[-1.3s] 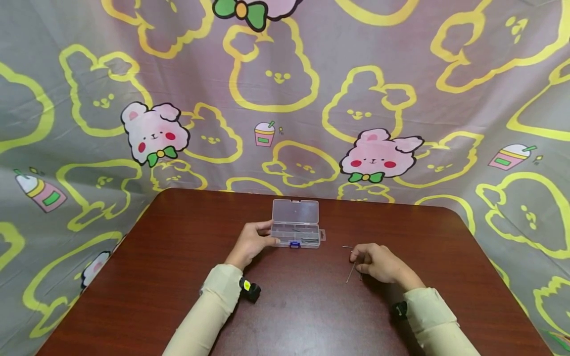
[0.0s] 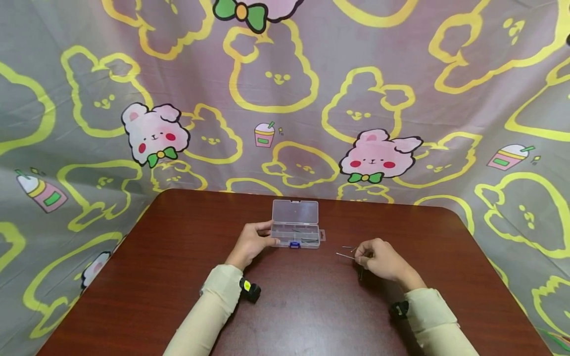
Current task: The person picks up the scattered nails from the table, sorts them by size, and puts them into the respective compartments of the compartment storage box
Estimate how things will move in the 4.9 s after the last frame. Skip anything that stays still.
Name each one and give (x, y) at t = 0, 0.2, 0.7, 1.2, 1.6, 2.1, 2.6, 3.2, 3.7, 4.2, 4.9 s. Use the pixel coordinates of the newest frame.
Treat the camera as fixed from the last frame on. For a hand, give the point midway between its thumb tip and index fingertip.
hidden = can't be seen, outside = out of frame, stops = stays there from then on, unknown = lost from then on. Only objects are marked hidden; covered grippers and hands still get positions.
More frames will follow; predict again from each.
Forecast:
long silver nail: (346, 256) (347, 255) (343, 252) (334, 245) (330, 243) (323, 238) (316, 232) (309, 227) (306, 225) stops
right hand: (358, 261) (358, 258) (352, 253) (343, 247) (339, 244) (332, 240) (325, 236) (317, 230) (315, 227) stops

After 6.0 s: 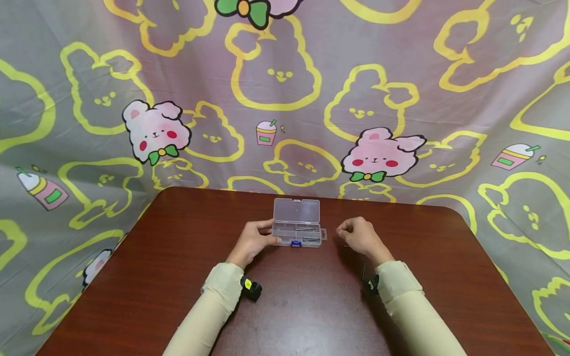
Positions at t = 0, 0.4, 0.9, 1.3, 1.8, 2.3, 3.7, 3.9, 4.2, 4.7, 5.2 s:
short silver nail: hidden hidden (347, 246) (347, 246) (349, 247) (348, 246) (337, 237) (334, 237) (328, 235) (319, 233) (311, 233)
right hand: (339, 233) (343, 238) (346, 242) (349, 247) (351, 249) (354, 250) (341, 239) (338, 238) (332, 235) (322, 235) (314, 235)

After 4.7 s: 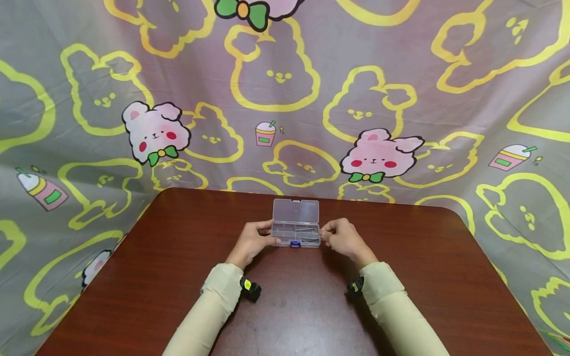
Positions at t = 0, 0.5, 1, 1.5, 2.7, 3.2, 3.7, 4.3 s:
short silver nail: (318, 233) (310, 233) (303, 232) (297, 232) hidden hidden hidden hidden
right hand: (321, 235) (313, 235) (308, 236) (300, 235) (290, 235) (284, 237) (288, 234) (303, 234)

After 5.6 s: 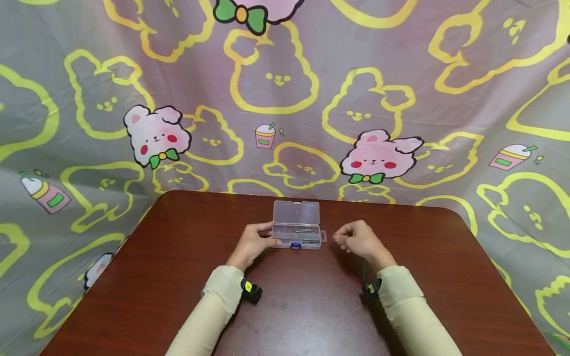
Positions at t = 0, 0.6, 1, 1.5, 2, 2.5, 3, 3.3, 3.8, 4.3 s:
short silver nail: (354, 250) (354, 250) (354, 250) (354, 250) (353, 248) (353, 243) (351, 238) (348, 236) (339, 234) (331, 233)
right hand: (336, 239) (352, 242) (359, 246) (358, 250) (360, 249) (359, 244) (356, 239) (353, 238) (345, 236) (336, 235)

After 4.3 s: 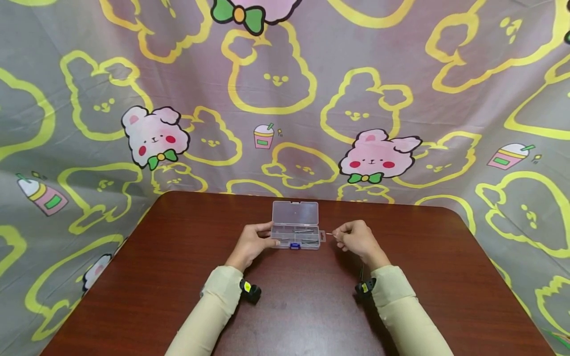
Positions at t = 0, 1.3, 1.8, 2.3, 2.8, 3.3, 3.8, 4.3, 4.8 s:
short silver nail: (330, 233) (311, 230) (305, 231) (297, 232) (291, 234) hidden hidden hidden hidden
right hand: (335, 235) (314, 234) (308, 234) (300, 236) (295, 238) (295, 239) (291, 241) (295, 239) (307, 242)

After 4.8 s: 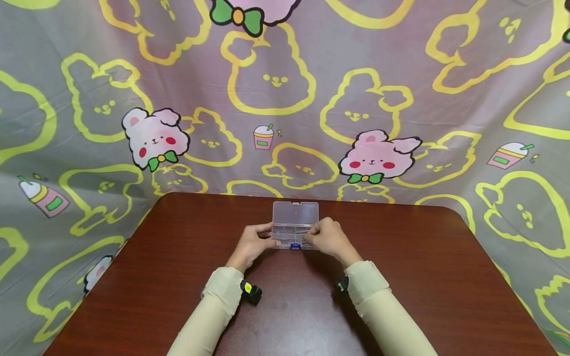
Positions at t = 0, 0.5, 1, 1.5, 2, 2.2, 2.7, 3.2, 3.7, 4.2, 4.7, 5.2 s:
right hand: (307, 242) (319, 245) (331, 248) (340, 251) (349, 256) (354, 257) (362, 266) (362, 275) (363, 276) (363, 275) (367, 270) (367, 265)

